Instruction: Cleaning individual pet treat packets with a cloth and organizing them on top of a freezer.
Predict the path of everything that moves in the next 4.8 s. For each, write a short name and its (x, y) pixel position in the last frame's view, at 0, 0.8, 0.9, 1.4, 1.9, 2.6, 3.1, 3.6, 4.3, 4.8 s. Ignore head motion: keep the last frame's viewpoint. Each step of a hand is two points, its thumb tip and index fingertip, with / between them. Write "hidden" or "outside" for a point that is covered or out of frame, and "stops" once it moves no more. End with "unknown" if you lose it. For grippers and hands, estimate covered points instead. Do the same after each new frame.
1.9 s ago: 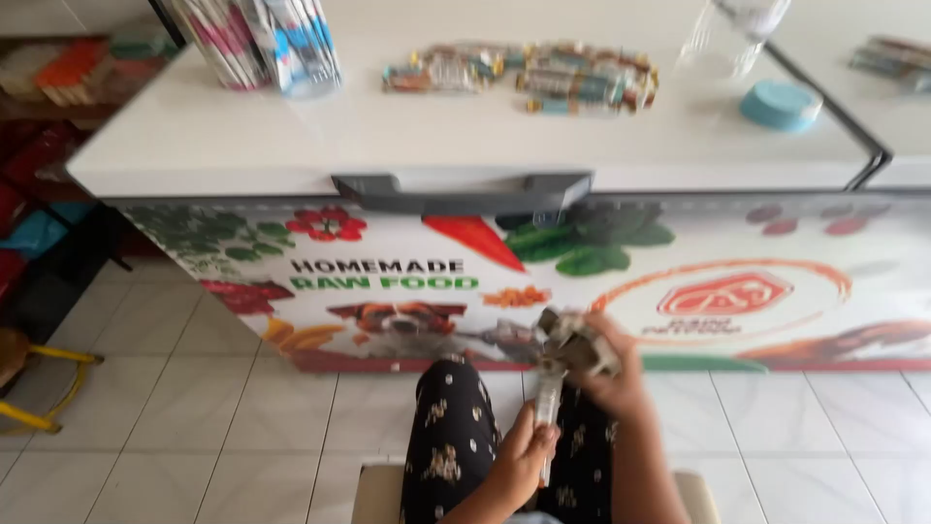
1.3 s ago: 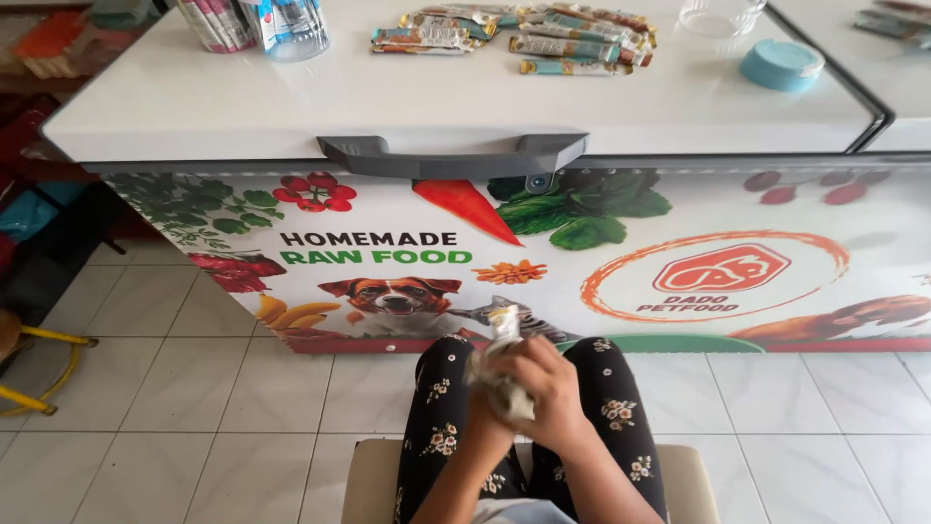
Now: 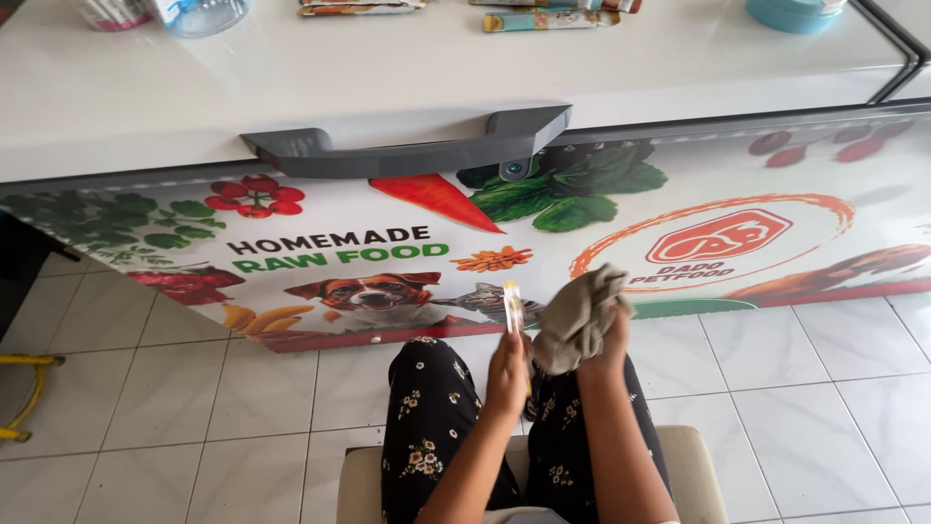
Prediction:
grey-beige cloth: (579, 317) (510, 379) (503, 338) (552, 316) (507, 330) (513, 337) (507, 354) (543, 325) (501, 361) (526, 333)
orange and white treat packet: (515, 329) (442, 317) (504, 312) (524, 355) (502, 339) (473, 318) (511, 329) (527, 365) (485, 326) (478, 331)
left hand: (513, 341)/(529, 349) (441, 323)/(449, 306) (515, 345)/(514, 336) (516, 348)/(530, 352) (511, 344)/(523, 342) (484, 321)/(486, 307) (509, 341)/(521, 336) (526, 359)/(531, 347) (466, 336)/(472, 329) (461, 327)/(478, 315)
right hand: (615, 300)/(597, 282) (506, 376)/(493, 353) (512, 351)/(502, 323) (559, 292)/(554, 294) (516, 326)/(516, 312) (521, 334)/(520, 309) (516, 350)/(520, 330) (548, 314)/(550, 307) (501, 354)/(502, 345) (545, 321)/(549, 307)

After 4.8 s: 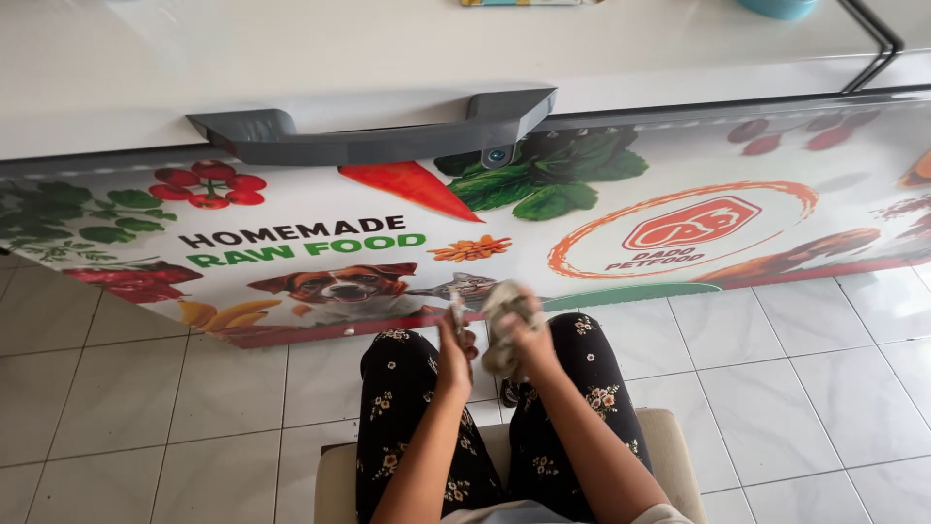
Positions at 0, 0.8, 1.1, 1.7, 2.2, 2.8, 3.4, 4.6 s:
grey-beige cloth: (506, 323) (489, 343) (560, 318) (500, 323) (535, 293) (513, 329) (462, 377) (511, 327)
orange and white treat packet: (458, 323) (479, 313) (491, 348) (483, 368) (500, 349) (475, 335) (425, 336) (43, 51)
left hand: (440, 320)/(457, 307) (462, 331)/(471, 325) (488, 336)/(508, 336) (466, 338)/(487, 333) (494, 341)/(508, 335) (477, 343)/(490, 334) (430, 334)/(440, 338) (95, 92)/(98, 81)
right hand: (525, 310)/(528, 296) (486, 333)/(487, 319) (581, 284)/(561, 283) (495, 319)/(508, 297) (528, 289)/(535, 281) (514, 329)/(514, 315) (466, 386)/(467, 368) (526, 301)/(516, 300)

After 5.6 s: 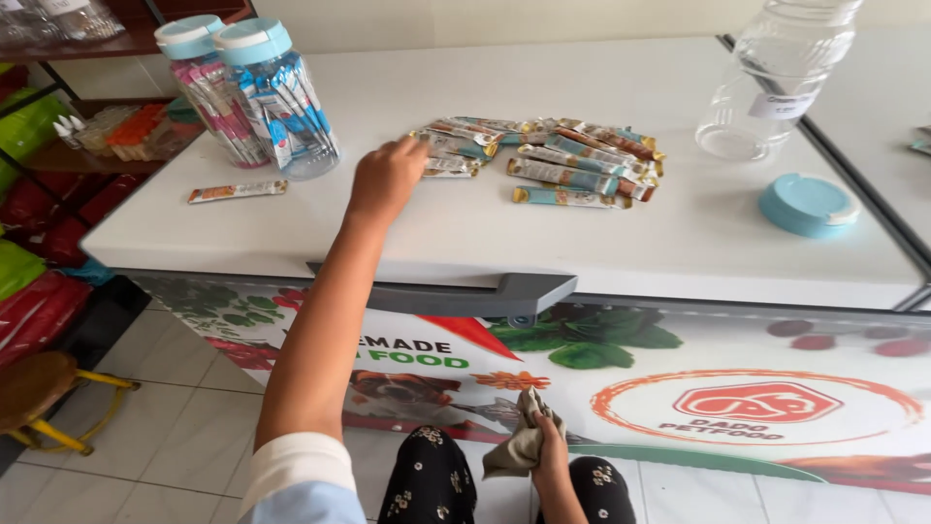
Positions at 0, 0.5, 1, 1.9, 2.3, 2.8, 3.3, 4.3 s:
grey-beige cloth: (519, 438) (540, 464) (523, 461) (563, 444) (461, 459) (481, 465) (533, 445) (543, 460)
orange and white treat packet: (441, 163) (490, 452) (489, 435) (512, 463) (460, 417) (491, 426) (512, 479) (488, 446)
left hand: (427, 165)/(431, 161) (498, 453)/(506, 443) (492, 440)/(502, 427) (508, 479)/(519, 465) (463, 445)/(474, 432) (480, 465)/(495, 454) (505, 478)/(519, 462) (480, 462)/(494, 450)
right hand: (539, 417)/(531, 411) (566, 458)/(542, 435) (529, 460)/(537, 443) (555, 447)/(552, 434) (455, 478)/(460, 454) (476, 466)/(486, 451) (541, 438)/(544, 431) (538, 459)/(539, 450)

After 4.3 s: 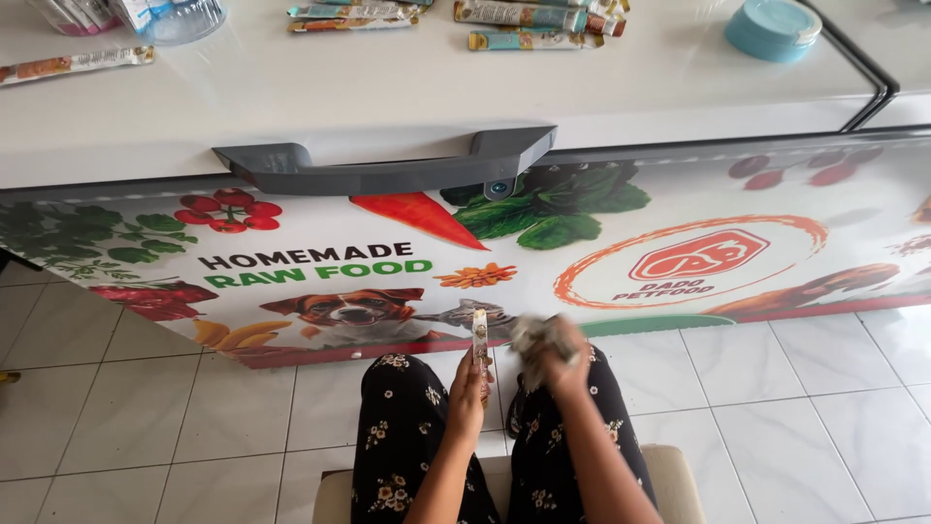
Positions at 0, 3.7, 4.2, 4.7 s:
grey-beige cloth: (541, 345) (519, 388) (514, 380) (505, 369)
orange and white treat packet: (480, 349) (513, 359) (510, 346) (505, 335)
right hand: (535, 345)/(535, 337) (530, 371)/(510, 359) (522, 365)/(503, 355) (517, 356)/(498, 345)

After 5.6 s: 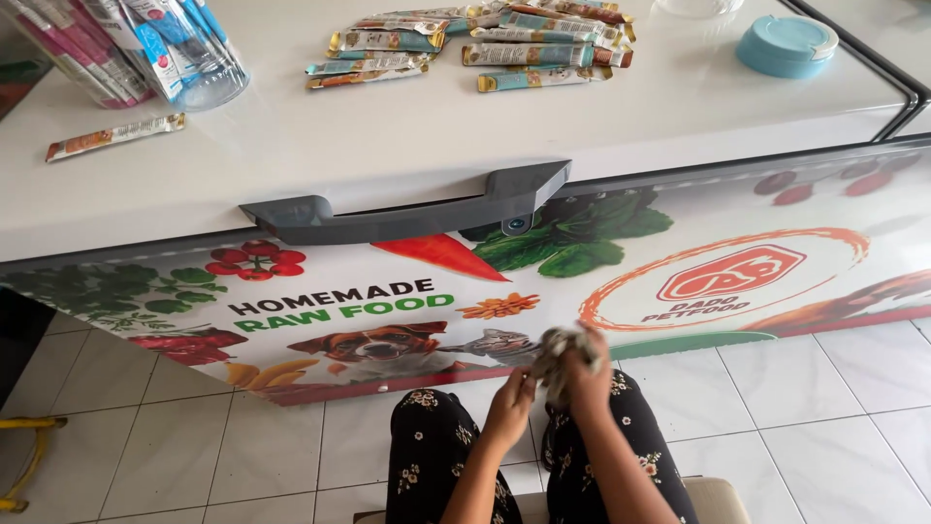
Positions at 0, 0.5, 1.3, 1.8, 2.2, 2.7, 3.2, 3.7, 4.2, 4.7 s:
grey-beige cloth: (561, 360) (522, 396) (595, 339) (564, 363) (531, 385) (593, 349) (572, 355) (561, 358) (540, 369) (527, 374)
orange and white treat packet: (531, 378) (482, 341) (543, 377) (530, 389) (500, 359) (552, 393) (100, 161) (129, 135) stops
teal and white treat packet: (367, 64) (367, 64) (367, 64) (367, 64) (367, 64) (367, 64) (367, 64) (367, 64) (367, 64) (383, 78)
left hand: (533, 379)/(538, 373) (484, 359)/(493, 350) (533, 380)/(552, 380) (523, 383)/(532, 367) (510, 372)/(515, 359) (548, 401)/(558, 377) (169, 198)/(113, 163) (151, 147)/(130, 112) (339, 129)/(337, 84) (363, 94)/(369, 94)
right hand: (572, 350)/(574, 329) (521, 394)/(518, 382) (594, 340)/(592, 328) (559, 364)/(560, 355) (538, 383)/(537, 376) (598, 335)/(595, 329) (587, 336)/(576, 330) (566, 336)/(559, 334) (543, 350)/(534, 351) (528, 350)/(524, 351)

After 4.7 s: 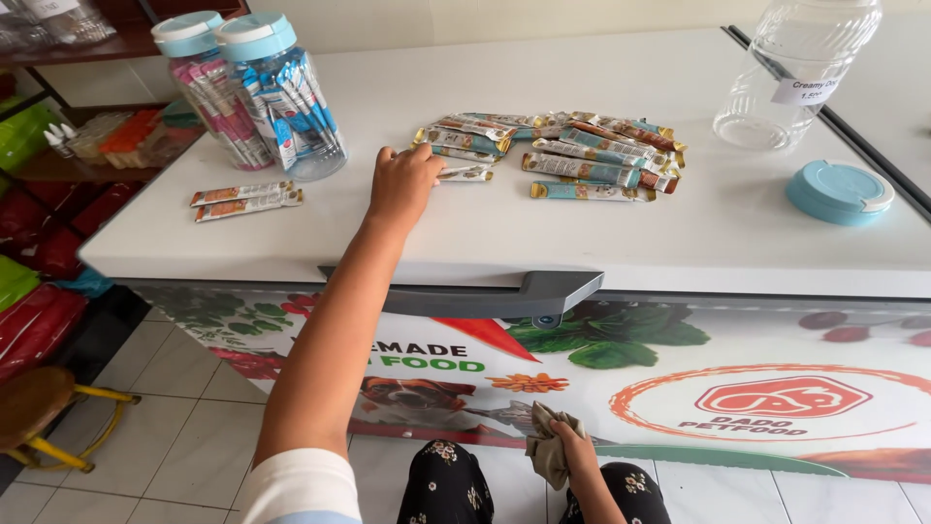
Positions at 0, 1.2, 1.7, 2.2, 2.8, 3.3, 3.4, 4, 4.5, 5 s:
grey-beige cloth: (551, 444) (582, 426) (526, 450) (565, 420) (559, 470) (592, 435) (560, 443) (574, 460) (527, 471) (589, 442)
teal and white treat packet: (448, 167) (538, 465) (513, 419) (530, 460) (554, 437) (544, 484) (533, 497) (535, 453) (514, 419) (534, 464)
left hand: (432, 170)/(437, 170) (541, 456)/(552, 467) (514, 432)/(534, 436) (521, 447)/(538, 434) (536, 456)/(554, 444) (541, 464)/(562, 458) (531, 457)/(549, 442) (532, 457)/(547, 445) (503, 433)/(521, 426) (531, 458)/(544, 446)
right hand: (556, 420)/(552, 419) (582, 425)/(577, 416) (531, 445)/(538, 424) (551, 435)/(558, 423) (567, 476)/(560, 444) (589, 431)/(591, 418) (566, 443)/(566, 428) (578, 455)/(574, 434) (533, 467)/(531, 448) (587, 442)/(584, 417)

